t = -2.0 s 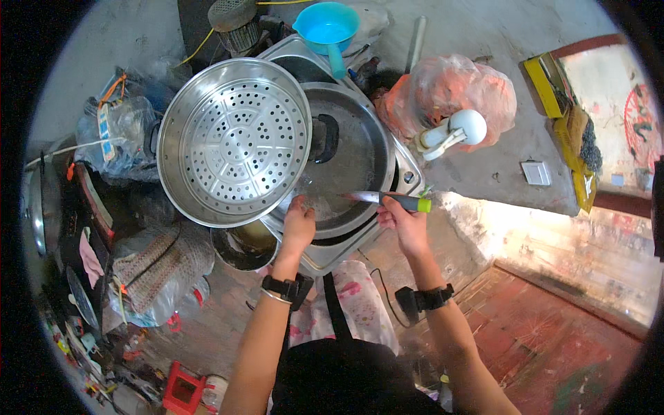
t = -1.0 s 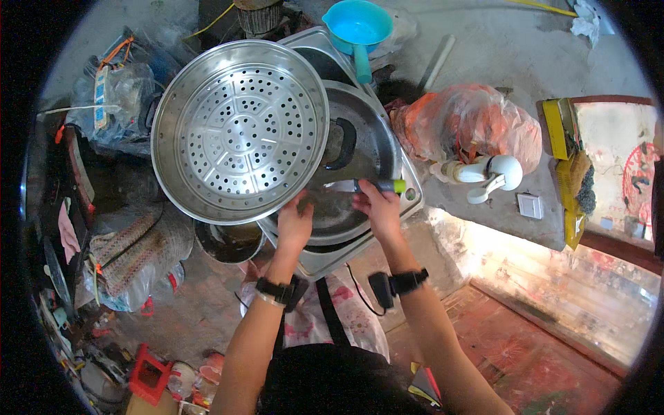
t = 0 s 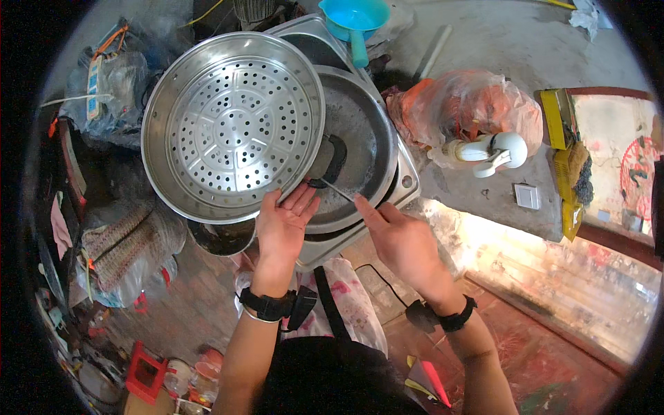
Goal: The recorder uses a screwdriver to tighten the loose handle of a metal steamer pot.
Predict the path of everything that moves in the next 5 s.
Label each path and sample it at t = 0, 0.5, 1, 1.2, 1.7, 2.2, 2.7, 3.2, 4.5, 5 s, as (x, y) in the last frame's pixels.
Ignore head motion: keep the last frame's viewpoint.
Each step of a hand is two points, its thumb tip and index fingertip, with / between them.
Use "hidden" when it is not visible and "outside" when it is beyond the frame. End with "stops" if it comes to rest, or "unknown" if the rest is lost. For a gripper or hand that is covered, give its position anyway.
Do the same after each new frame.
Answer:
knife with grey and green handle: (351, 198) (370, 181) (365, 184) (348, 204) (346, 207) (348, 197) (395, 182) (346, 191) (321, 188) (334, 180)
left hand: (276, 187)/(293, 177) (282, 193)/(298, 184) (290, 195)/(303, 189) (291, 195)/(301, 187) (289, 193)/(300, 188) (287, 191)/(299, 186) (276, 191)/(293, 187) (288, 180)/(297, 175) (294, 180)/(303, 174) (288, 179)/(299, 172)
right hand: (380, 227)/(364, 196) (402, 214)/(375, 175) (396, 214)/(371, 178) (388, 227)/(359, 192) (381, 233)/(356, 199) (376, 218)/(360, 189) (412, 206)/(405, 179) (357, 212)/(360, 206) (344, 204)/(348, 199) (351, 200)/(364, 200)

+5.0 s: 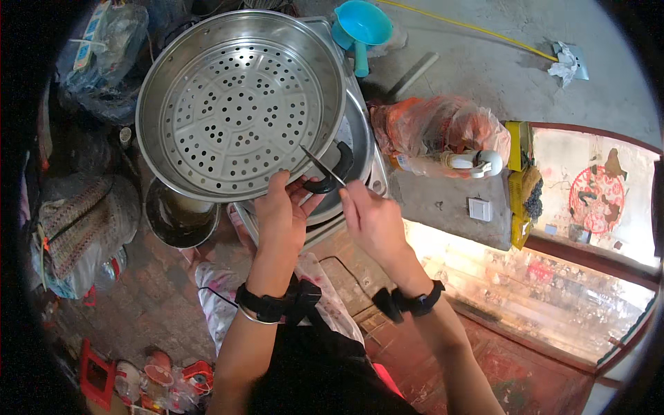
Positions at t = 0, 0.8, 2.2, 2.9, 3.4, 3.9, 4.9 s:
perforated steel steamer pot with black handles: (241, 106) (240, 106) (250, 101) (286, 53) (250, 37) (259, 31) (261, 18)
knife with grey and green handle: (331, 173) (326, 182) (291, 208) (279, 246) (261, 269) (261, 248) (272, 228)
left hand: (285, 167)/(293, 163) (272, 179)/(281, 176) (219, 200)/(229, 204) (174, 177)/(159, 217) (153, 180)/(141, 213) (150, 174)/(138, 202) (154, 173)/(153, 195)
right hand: (346, 193)/(356, 194) (343, 199)/(349, 197) (312, 217)/(333, 215) (307, 263)/(333, 254) (295, 267)/(319, 261) (292, 260)/(318, 250) (300, 246)/(327, 241)

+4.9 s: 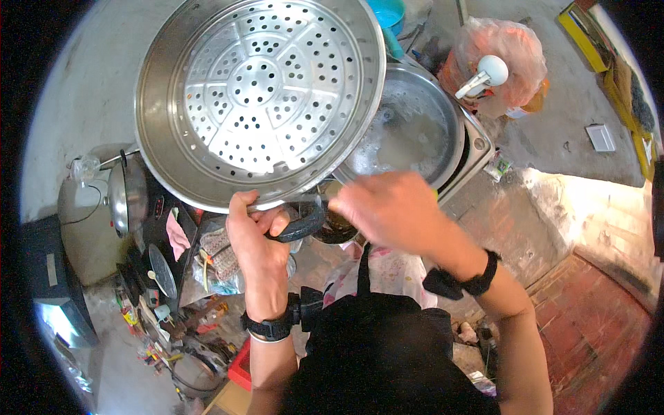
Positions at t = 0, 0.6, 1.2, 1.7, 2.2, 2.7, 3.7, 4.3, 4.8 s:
perforated steel steamer pot with black handles: (260, 95) (259, 98) (264, 111) (244, 125) (244, 124) (243, 126) (217, 152) (210, 157) (207, 162)
knife with grey and green handle: (313, 200) (311, 197) (286, 246) (285, 214) (283, 235) (259, 252) (236, 232) (235, 241) (285, 140)
left hand: (250, 189)/(253, 199) (254, 191)/(251, 209) (253, 207)/(262, 210) (251, 219)/(249, 235) (249, 224)/(248, 238) (250, 220)/(254, 234) (243, 238)/(249, 231) (244, 238)/(246, 237) (247, 236)/(245, 255)
right hand: (340, 209)/(362, 202) (333, 205)/(355, 202) (313, 245)/(330, 237) (310, 230)/(333, 218) (308, 242)/(333, 230) (275, 262)/(294, 252) (259, 241)/(285, 235) (255, 252)/(271, 244) (262, 184)/(281, 169)

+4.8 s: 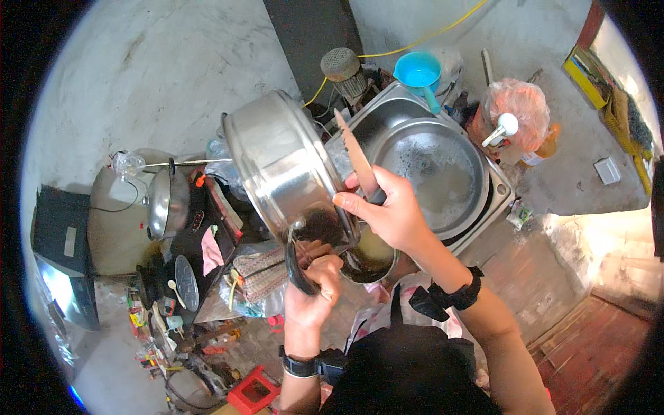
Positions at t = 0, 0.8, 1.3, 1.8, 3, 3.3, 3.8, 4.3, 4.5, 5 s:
perforated steel steamer pot with black handles: (288, 174) (303, 186) (312, 228) (295, 245) (296, 237) (306, 243) (303, 244) (309, 243) (310, 248) (307, 256)
knife with grey and green handle: (360, 166) (260, 174) (260, 186) (261, 223) (250, 260) (256, 254) (270, 270) (271, 294) (269, 307) (269, 294)
left hand: (308, 245)/(304, 261) (273, 255)/(309, 274) (285, 259)/(260, 241) (282, 267)/(279, 263) (290, 284)/(282, 279) (300, 293)/(285, 282) (290, 293)/(282, 293) (291, 299)/(282, 295) (290, 299)/(282, 289) (292, 288)/(287, 285)
right hand: (339, 197)/(353, 189) (280, 193)/(299, 187) (276, 203)/(295, 202) (277, 244)/(283, 242) (275, 282)/(284, 276) (279, 275)/(287, 270) (303, 288)/(305, 277) (304, 303)/(306, 293) (297, 313)/(297, 306) (299, 299)/(300, 293)

